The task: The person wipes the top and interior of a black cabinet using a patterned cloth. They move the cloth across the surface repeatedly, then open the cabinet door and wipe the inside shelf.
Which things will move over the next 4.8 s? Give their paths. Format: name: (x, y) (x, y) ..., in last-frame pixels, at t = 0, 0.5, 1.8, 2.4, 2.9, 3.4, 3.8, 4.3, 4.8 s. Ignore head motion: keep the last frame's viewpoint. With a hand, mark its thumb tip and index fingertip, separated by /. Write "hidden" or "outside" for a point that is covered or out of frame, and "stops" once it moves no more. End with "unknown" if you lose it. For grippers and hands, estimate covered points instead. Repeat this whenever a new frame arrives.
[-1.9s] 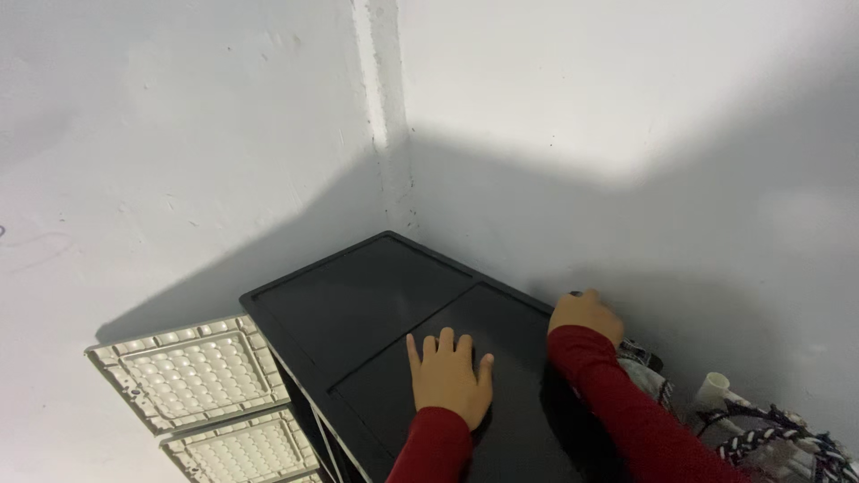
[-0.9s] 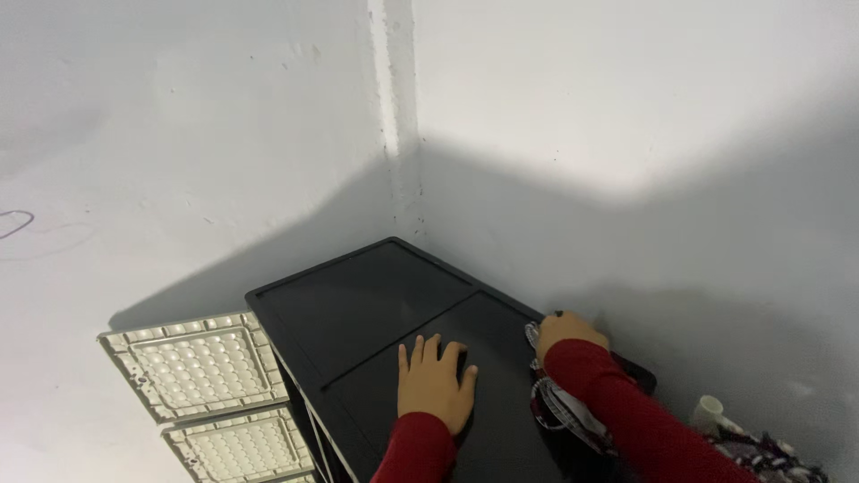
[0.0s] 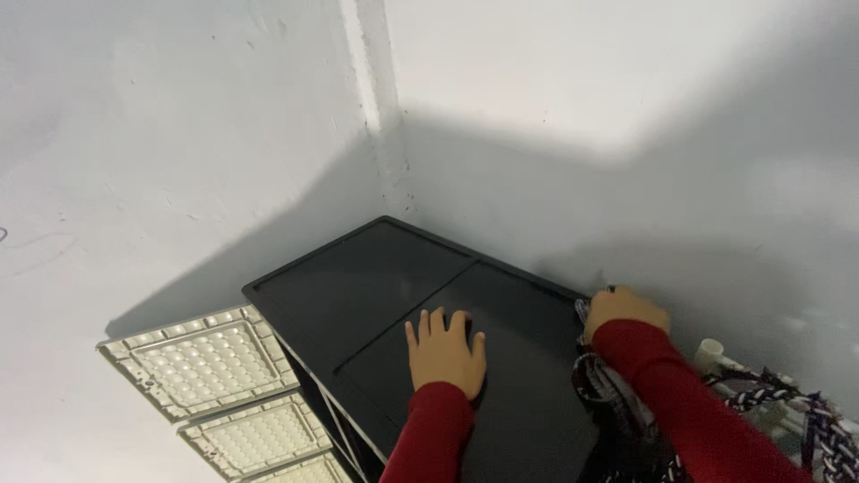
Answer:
gray plaid cloth: (599, 376) (573, 345) (614, 348) (652, 365) (590, 343) (542, 314) (536, 352) (533, 335) (493, 340)
left hand: (479, 335)/(463, 318) (481, 337)/(463, 316) (450, 360)/(406, 326) (451, 362)/(408, 329) (445, 362)/(404, 328) (440, 357)/(401, 324) (438, 358)/(400, 326) (428, 353)/(397, 321) (367, 350)/(340, 325)
right hand: (592, 336)/(615, 329) (546, 299)/(548, 288) (596, 301)/(605, 303) (632, 327)/(634, 316) (562, 312)/(560, 288) (509, 282)/(509, 266) (482, 318)/(480, 306) (488, 303)/(485, 288) (454, 306)/(447, 284)

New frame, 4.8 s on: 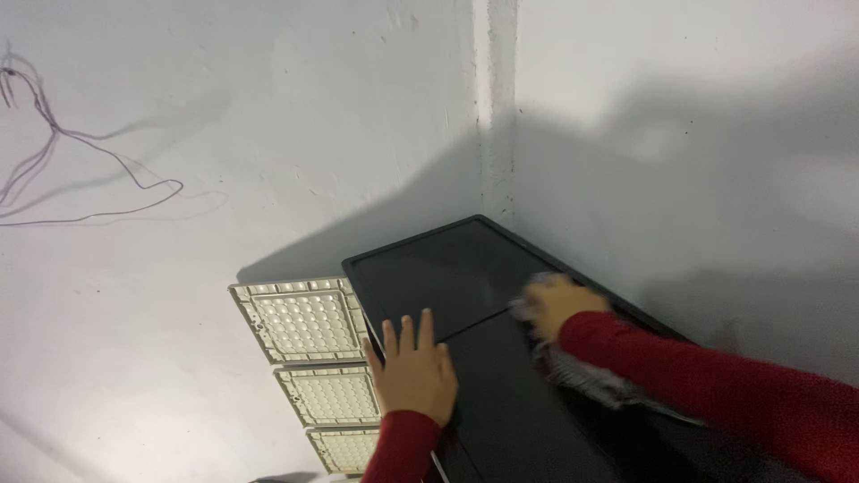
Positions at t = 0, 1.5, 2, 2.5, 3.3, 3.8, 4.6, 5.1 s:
gray plaid cloth: (577, 370) (605, 314) (608, 338) (594, 332) (593, 328) (655, 366) outside outside
left hand: (441, 346)/(420, 315) (467, 346)/(446, 314) (470, 350)/(447, 318) (472, 351)/(447, 318) (473, 358)/(447, 320) (475, 356)/(449, 316) (627, 405)/(603, 353) (610, 380)/(579, 346)
right hand: (539, 323)/(535, 298) (606, 312)/(598, 281) (589, 306)/(581, 292) (579, 301)/(579, 287) (581, 308)/(590, 281) (634, 338)/(633, 304) (822, 388)/(819, 358) outside/(697, 468)

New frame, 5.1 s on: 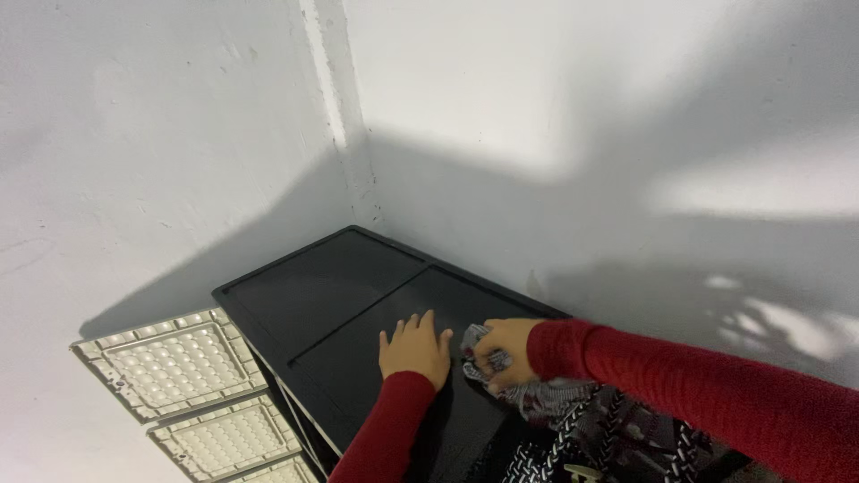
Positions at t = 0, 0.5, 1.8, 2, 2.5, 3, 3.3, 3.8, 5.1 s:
gray plaid cloth: (534, 392) (532, 370) (468, 311) (437, 286) (462, 302) (459, 293) (447, 296) (467, 298) (486, 314)
left hand: (447, 331)/(426, 312) (432, 347)/(413, 327) (363, 325)/(334, 323) (360, 321)/(334, 319) (360, 322)/(335, 323) (361, 318)/(335, 323) (360, 318)/(336, 319) (352, 315)/(331, 313) (352, 321)/(330, 305)
right hand: (499, 389)/(506, 375) (500, 348)/(476, 320) (451, 287)/(448, 271) (435, 270)/(417, 256) (431, 277)/(439, 269) (424, 268)/(428, 264) (423, 269)/(425, 262) (438, 277)/(435, 267) (447, 284)/(447, 282)

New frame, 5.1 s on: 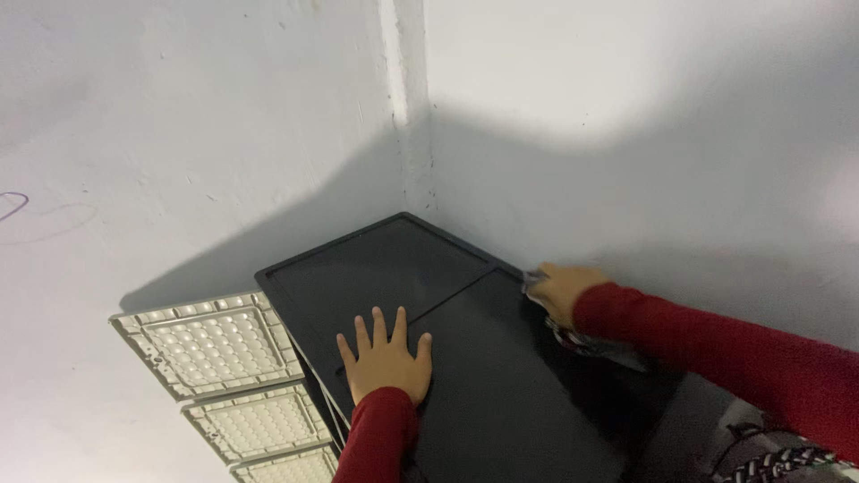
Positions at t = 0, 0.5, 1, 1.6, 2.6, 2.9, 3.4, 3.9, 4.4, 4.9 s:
gray plaid cloth: (584, 341) (582, 333) (614, 351) (615, 358) (447, 389) (460, 362) (504, 414) (473, 424) (426, 387) (447, 311)
left hand: (426, 336)/(397, 311) (431, 339)/(400, 314) (428, 342)/(398, 316) (435, 337)/(410, 315) (401, 319)/(420, 322) (371, 295)/(380, 300) (511, 409)/(432, 364) (392, 366)/(359, 340) (458, 377)/(408, 354) (487, 290)/(439, 276)
right hand: (536, 298)/(532, 294) (535, 292)/(518, 281) (571, 310)/(530, 299) (564, 305)/(536, 268) (473, 324)/(465, 329) (490, 313)/(475, 313) (497, 351)/(518, 340) (469, 360)/(463, 342) (435, 439)/(411, 355) (460, 350)/(445, 289)

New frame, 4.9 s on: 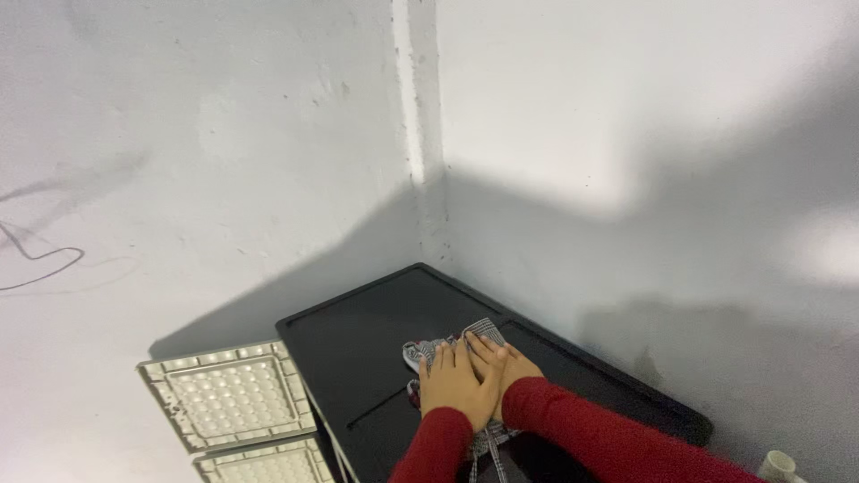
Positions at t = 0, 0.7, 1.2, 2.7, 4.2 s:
gray plaid cloth: (464, 373) (565, 435) outside outside (539, 414)
left hand: (502, 353)/(455, 338) (620, 416)/(551, 390) outside/(520, 445) outside/(490, 440) (583, 409)/(528, 375)
right hand: (478, 414)/(462, 350) (595, 462)/(556, 390) outside/(522, 445) outside/(500, 441) (553, 464)/(537, 376)

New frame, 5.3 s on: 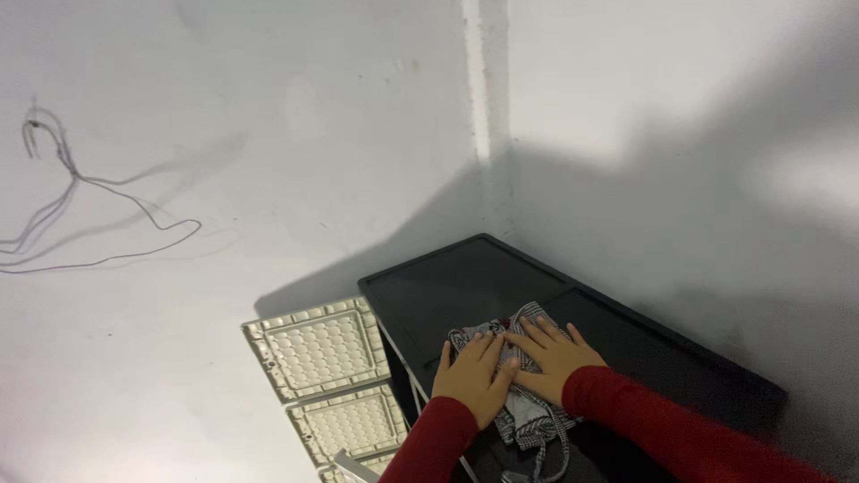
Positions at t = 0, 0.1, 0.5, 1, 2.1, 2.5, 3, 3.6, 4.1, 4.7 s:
gray plaid cloth: (513, 376) (505, 366) (462, 336) (525, 353) (552, 354) (520, 414) (486, 399) (502, 414) (514, 434) outside
left hand: (513, 361)/(497, 336) (496, 352)/(482, 329) (422, 334)/(398, 320) (444, 328)/(408, 324) (438, 321)/(412, 315) (427, 331)/(414, 317) (420, 326)/(406, 323) (419, 325)/(404, 324) (427, 327)/(402, 324) (537, 391)/(493, 358)
right hand: (504, 375)/(507, 332) (491, 368)/(494, 328) (449, 330)/(444, 300) (518, 370)/(526, 335) (503, 360)/(516, 327) (499, 453)/(487, 429) (442, 399)/(441, 380) (463, 410)/(458, 388) (473, 429)/(487, 436) outside

